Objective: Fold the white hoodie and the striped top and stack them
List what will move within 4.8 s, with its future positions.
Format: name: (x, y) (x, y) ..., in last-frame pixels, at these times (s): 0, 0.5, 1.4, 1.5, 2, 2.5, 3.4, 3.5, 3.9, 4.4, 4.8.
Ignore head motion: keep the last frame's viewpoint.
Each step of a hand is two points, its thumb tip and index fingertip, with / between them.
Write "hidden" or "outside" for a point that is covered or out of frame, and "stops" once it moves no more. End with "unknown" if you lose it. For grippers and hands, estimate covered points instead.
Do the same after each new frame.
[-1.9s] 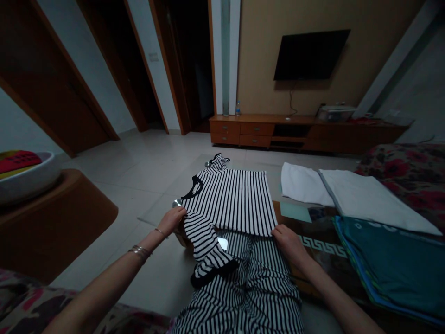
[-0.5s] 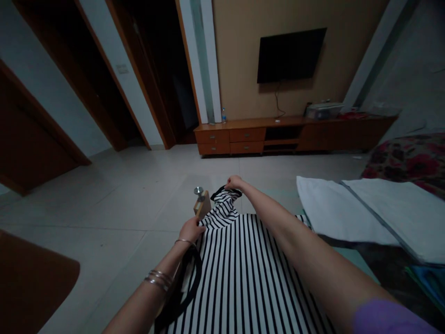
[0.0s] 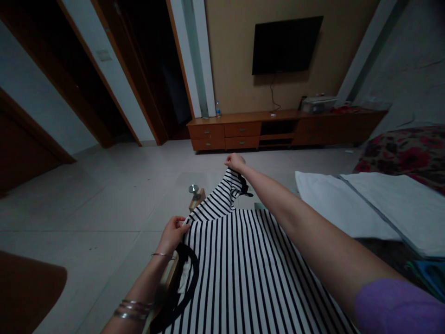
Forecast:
black and white striped top: (240, 269) (237, 266) (258, 313) (258, 313) (263, 320) outside outside outside (265, 321) (250, 324) outside
left hand: (189, 225)/(184, 222) (180, 231)/(180, 226) outside outside outside outside outside outside (210, 277)/(215, 278) (204, 274)/(211, 266) (189, 300)/(199, 275)
right hand: (226, 164)/(226, 164) (223, 189)/(224, 190) outside outside outside outside outside (386, 317)/(373, 313) (329, 265)/(327, 267) outside outside

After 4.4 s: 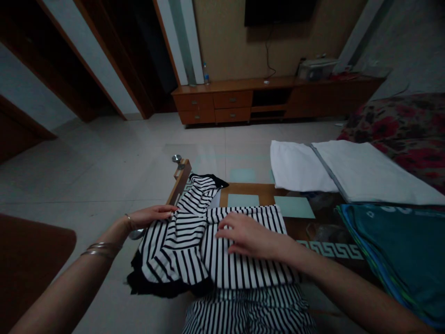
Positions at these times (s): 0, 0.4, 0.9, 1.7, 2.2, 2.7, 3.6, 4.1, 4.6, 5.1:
black and white striped top: (212, 249) (210, 258) (215, 248) (214, 249) (215, 251) (210, 253) (212, 247) (213, 242) (212, 243) (217, 240)
left hand: (172, 215)/(182, 213) (160, 230)/(171, 218) (159, 227)/(162, 225) (162, 228)/(161, 229) (160, 234)/(159, 237) (156, 236)/(154, 241) (150, 230)/(154, 232) (152, 231)/(155, 233) (161, 219)/(170, 209) (189, 202)/(192, 195)
right hand: (229, 248)/(218, 239) (187, 256)/(181, 260) (216, 172)/(215, 178) (196, 183)/(193, 185) (192, 187)/(191, 189) unknown

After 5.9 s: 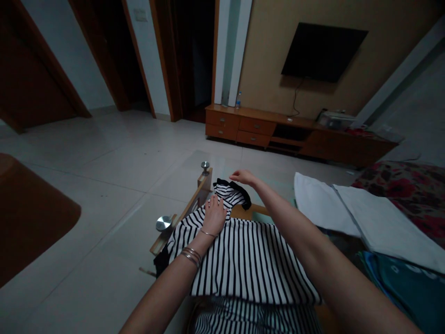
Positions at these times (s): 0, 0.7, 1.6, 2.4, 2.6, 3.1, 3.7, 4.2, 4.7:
black and white striped top: (235, 256) (232, 257) (233, 255) (239, 247) (237, 243) (238, 241) (239, 245) (241, 258) (241, 258)
left hand: (226, 208)/(223, 199) (223, 208)/(225, 203) (226, 208)/(221, 198) (236, 220)/(240, 221) (235, 214)/(234, 214) (219, 243)/(217, 226) (175, 254)/(168, 239) (222, 247)/(221, 230) (209, 248)/(201, 230)
right hand: (229, 180)/(231, 181) (214, 184)/(216, 182) (242, 194)/(237, 186) (294, 232)/(291, 228) (295, 225)/(294, 222) (335, 255)/(326, 254) (329, 290)/(335, 301) (291, 271)/(287, 252) (296, 259)/(295, 247)

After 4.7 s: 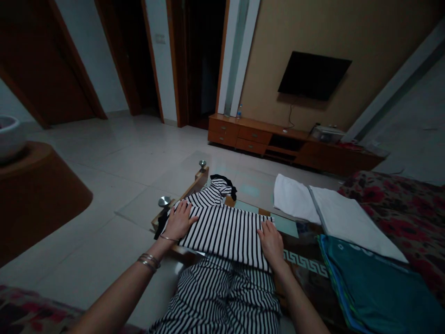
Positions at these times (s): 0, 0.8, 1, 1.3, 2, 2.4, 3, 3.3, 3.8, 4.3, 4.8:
left hand: (196, 216)/(191, 205) (194, 214)/(191, 203) (195, 214)/(191, 203) (195, 214)/(193, 203) (189, 214)/(190, 208) (186, 210)/(188, 205) (197, 221)/(199, 213) (175, 218)/(176, 212) (194, 253)/(199, 250) (171, 222)/(165, 211) (191, 213)/(197, 205)
right hand: (260, 230)/(262, 224) (213, 180)/(217, 176) unknown

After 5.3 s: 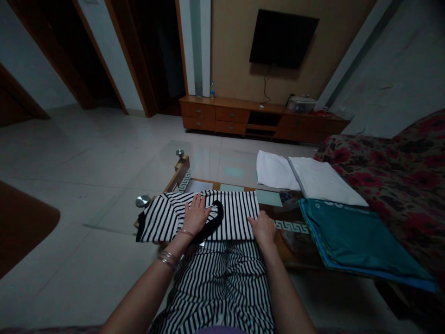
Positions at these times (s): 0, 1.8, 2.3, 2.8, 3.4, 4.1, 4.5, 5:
black and white striped top: (202, 216) (186, 212) (175, 214) (163, 217) (162, 217) (169, 219) stops
right hand: (251, 218)/(258, 217) (207, 191)/(205, 190) unknown

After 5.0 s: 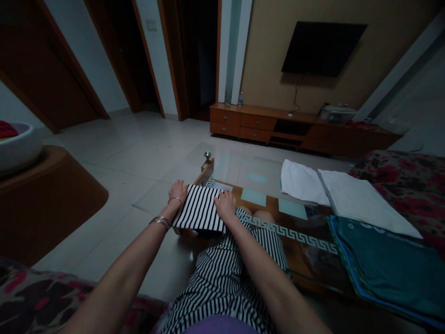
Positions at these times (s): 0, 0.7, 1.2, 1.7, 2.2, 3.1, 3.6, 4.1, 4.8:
black and white striped top: (200, 209) (206, 210) (205, 210) (228, 223) (249, 239) (245, 238) (245, 243) (257, 234) (269, 216)
left hand: (187, 185)/(183, 184) (190, 202)/(189, 195) (192, 200)/(191, 193) (212, 211)/(206, 202) (228, 223)/(229, 213) (226, 224)/(231, 209) (226, 225)/(230, 204) (224, 210)/(222, 197) (227, 209)/(226, 202)
right hand: (216, 198)/(220, 191) (218, 199)/(222, 193) (215, 202)/(221, 196) (247, 218)/(249, 210) (277, 237)/(275, 223) (255, 220)/(252, 207) (251, 226)/(245, 221) (269, 221)/(262, 216) (283, 210)/(278, 206)

